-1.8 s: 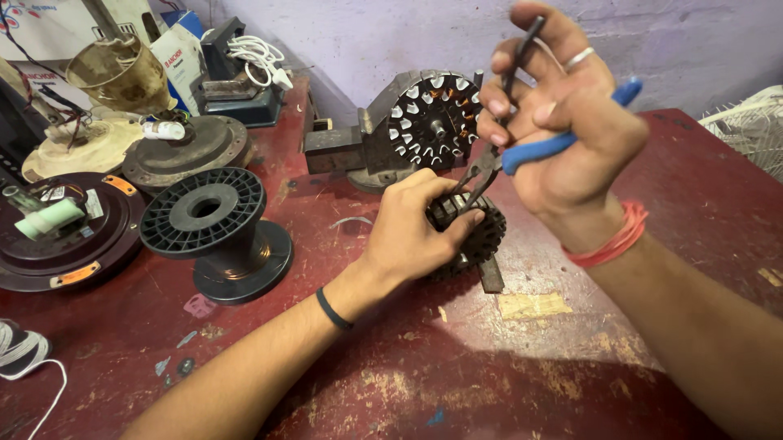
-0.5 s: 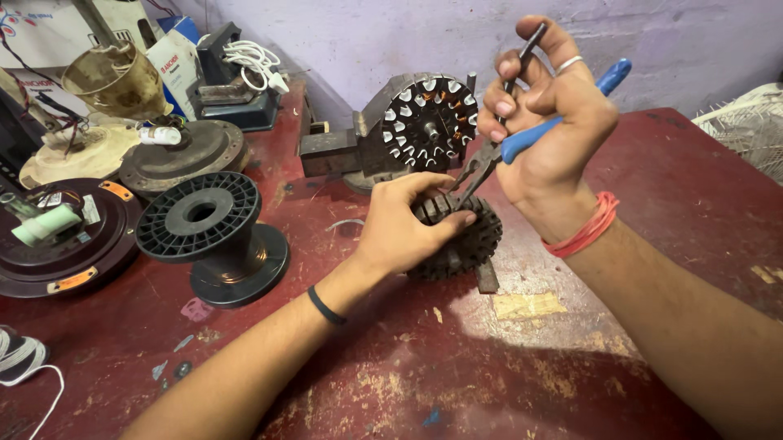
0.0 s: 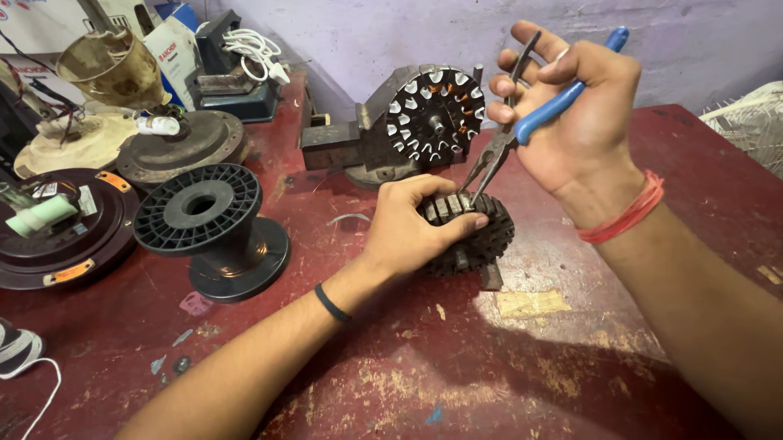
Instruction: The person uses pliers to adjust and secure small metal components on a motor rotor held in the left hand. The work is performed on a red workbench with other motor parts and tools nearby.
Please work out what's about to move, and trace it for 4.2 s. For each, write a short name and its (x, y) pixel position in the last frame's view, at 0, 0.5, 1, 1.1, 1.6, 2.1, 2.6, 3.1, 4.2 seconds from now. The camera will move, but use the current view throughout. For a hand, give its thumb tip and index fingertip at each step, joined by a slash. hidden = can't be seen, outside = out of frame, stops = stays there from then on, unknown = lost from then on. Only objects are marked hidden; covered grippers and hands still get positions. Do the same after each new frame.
dark slotted metal motor rotor: (466, 235) (466, 235) (465, 235) (465, 236) (465, 237) (466, 235) (466, 233) (465, 233) (451, 252)
blue-handled needle-nose pliers: (522, 120) (525, 122) (529, 121) (531, 121) (531, 125) (533, 125) (520, 133) (539, 139) (557, 177)
left hand: (481, 220)/(456, 195) (482, 219)/(464, 196) (479, 222)/(462, 200) (479, 223)/(462, 201) (480, 221)/(462, 201) (476, 224)/(464, 197) (479, 220)/(466, 196) (478, 218)/(464, 193) (465, 227)/(452, 223)
right hand: (551, 69)/(520, 35) (551, 78)/(523, 30) (557, 74)/(530, 22) (557, 75)/(527, 26) (558, 79)/(531, 20) (565, 72)/(529, 34) (544, 104)/outside (571, 108)/(588, 6) (574, 116)/(560, 117)

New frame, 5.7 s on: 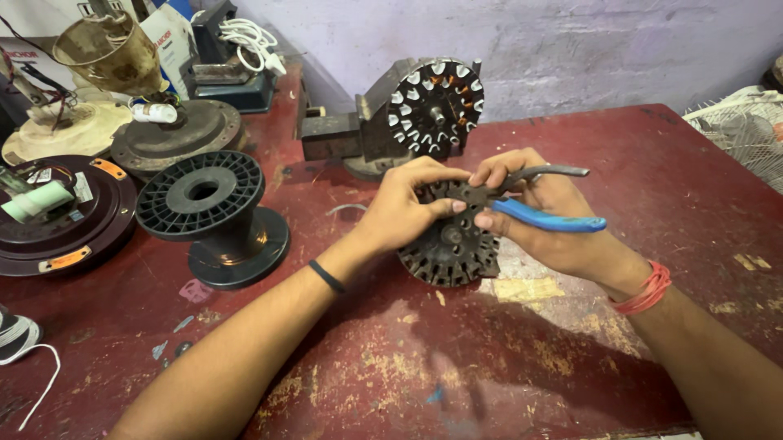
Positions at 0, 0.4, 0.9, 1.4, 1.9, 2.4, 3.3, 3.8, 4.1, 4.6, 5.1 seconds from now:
blue-handled needle-nose pliers: (514, 196) (531, 189) (534, 208) (535, 208) (520, 203) (517, 203) (511, 201) (522, 202) (529, 206) (516, 203) (511, 200)
left hand: (461, 209)/(468, 177) (460, 199)/(458, 176) (456, 196)/(456, 178) stops
right hand: (483, 220)/(491, 183) (497, 207)/(522, 161) (487, 218)/(527, 182) (494, 215)/(527, 181) (486, 216)/(514, 185) (484, 221)/(511, 192) (482, 220)/(506, 189) (484, 215)/(511, 182) (493, 214)/(521, 181) (475, 219)/(495, 188) (480, 215)/(500, 186)

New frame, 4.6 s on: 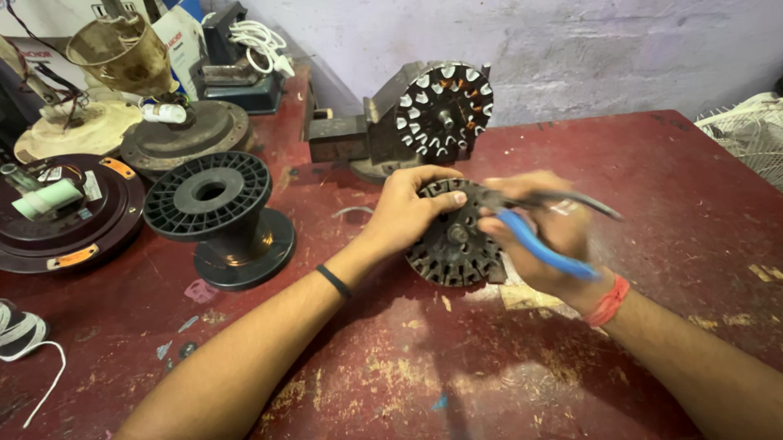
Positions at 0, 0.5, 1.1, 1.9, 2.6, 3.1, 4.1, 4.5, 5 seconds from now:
dark slotted metal motor rotor: (455, 232) (455, 232) (457, 231) (466, 232) (489, 238) (476, 221) (464, 213) (465, 212) (471, 210)
blue-handled needle-nose pliers: (524, 210) (519, 207) (529, 201) (573, 175) (583, 165) (598, 150) (479, 107) (480, 114) (509, 88)
left hand: (460, 197)/(459, 182) (461, 197)/(460, 180) (460, 195)/(457, 180) (419, 186)/(419, 153) (495, 259)/(462, 223) (466, 239)/(454, 217) (475, 227)/(438, 207) (473, 225)/(440, 210) (482, 223)/(450, 197)
right hand: (482, 225)/(502, 195) (487, 222)/(508, 193) (493, 217)/(516, 181) (536, 176)/(558, 157) (558, 164)/(551, 153) (586, 143)/(572, 139) (469, 100)/(467, 116) (471, 106)/(466, 124) (500, 73)/(496, 79)

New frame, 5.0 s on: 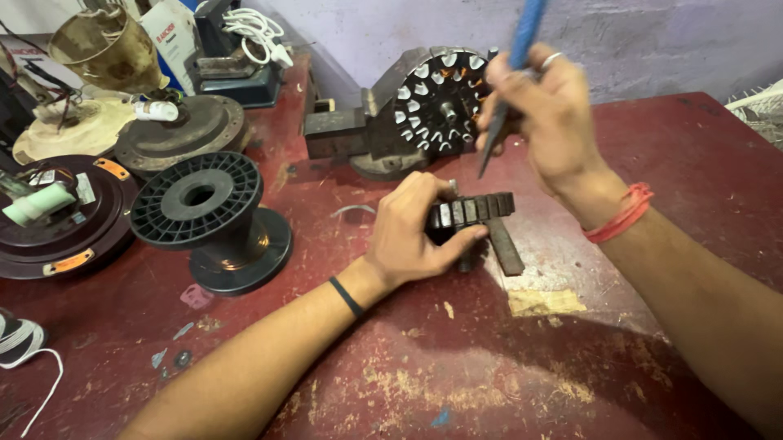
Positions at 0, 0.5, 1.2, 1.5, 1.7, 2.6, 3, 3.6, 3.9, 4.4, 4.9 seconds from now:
dark slotted metal motor rotor: (470, 213) (466, 210) (475, 234) (483, 239) (489, 226) (466, 222) (464, 221) (466, 222) (462, 218) (464, 218) (456, 222)
blue-handled needle-nose pliers: (511, 79) (633, 47) (631, 146) (596, 168) (589, 171) (544, 207) (521, 198) (535, 196) (523, 187) (531, 193) (568, 184)
left hand: (482, 227)/(447, 199) (433, 211)/(478, 195) (478, 227)/(469, 184) (477, 267)/(445, 206) (466, 231)/(459, 186) (452, 192)/(455, 183) (456, 195)/(455, 189) (454, 193)/(456, 188) (453, 192)/(454, 189) (453, 190)/(452, 183) (451, 174)/(456, 177)
right hand: (501, 63)/(498, 70) outside/(641, 22) (601, 150)/(612, 133) (567, 170)/(588, 152) (560, 176)/(583, 156) (503, 226)/(539, 177) (485, 212)/(504, 177) (494, 206)/(514, 167) (490, 199)/(510, 169) (492, 202)/(516, 169) (526, 194)/(552, 163)

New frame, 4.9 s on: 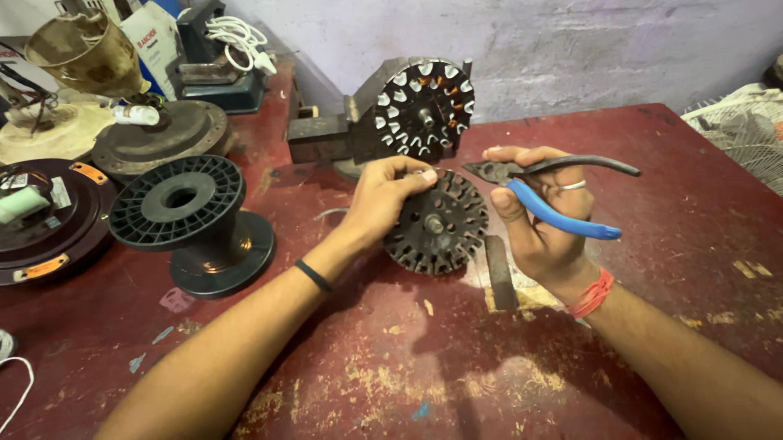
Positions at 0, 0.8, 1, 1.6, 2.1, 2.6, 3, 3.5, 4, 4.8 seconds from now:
blue-handled needle-nose pliers: (536, 182) (505, 196) (491, 191) (524, 194) (501, 194) (492, 189) (507, 186) (493, 185) (487, 182) (483, 185)
left hand: (430, 176)/(435, 179) (436, 184)/(441, 180) (437, 184)/(441, 181) (439, 183)/(442, 180) (439, 184)/(441, 179) (442, 187)/(444, 178) (429, 178)/(428, 178) stops
right hand: (498, 192)/(521, 163) (469, 207)/(488, 177) (457, 207)/(473, 188) (480, 197)/(510, 164) (463, 208)/(478, 173) (460, 203)/(479, 173) (466, 196)/(488, 159) (459, 194)/(477, 162) (456, 194)/(475, 167) (452, 198)/(468, 167)

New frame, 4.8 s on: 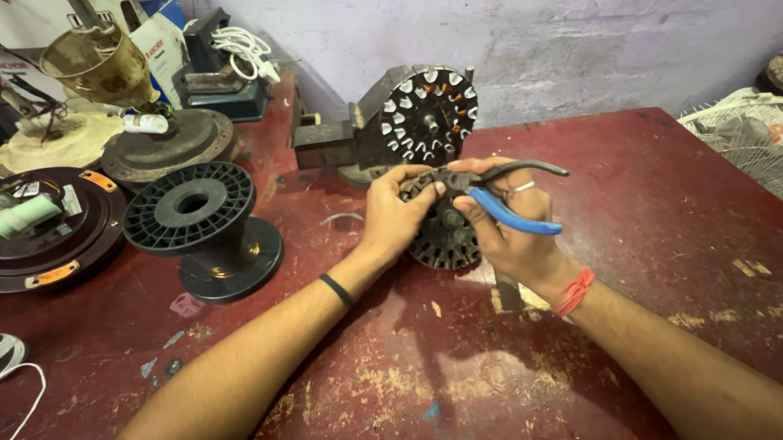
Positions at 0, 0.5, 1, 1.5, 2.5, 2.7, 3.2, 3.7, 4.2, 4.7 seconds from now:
dark slotted metal motor rotor: (445, 219) (444, 219) (446, 218) (444, 218) (443, 217) (434, 233) (441, 235) stops
blue-handled needle-nose pliers: (491, 187) (488, 190) (501, 193) (489, 195) (548, 183) (546, 189) (519, 206) (507, 205) (507, 200) (513, 200)
left hand: (439, 185)/(434, 172) (439, 185)/(434, 174) (438, 184)/(433, 174) (436, 183)/(431, 172) (433, 168)/(432, 176) (442, 183)/(442, 185) (450, 207)/(446, 194) (453, 200)/(453, 195) stops
right hand: (460, 200)/(476, 170) (457, 201)/(473, 170) (462, 199)/(483, 163) (451, 203)/(459, 181) (509, 186)/(536, 155) (508, 200)/(535, 166) (480, 230)/(507, 187) (468, 227)/(487, 185) (471, 216)/(492, 184) (477, 214)/(494, 176)

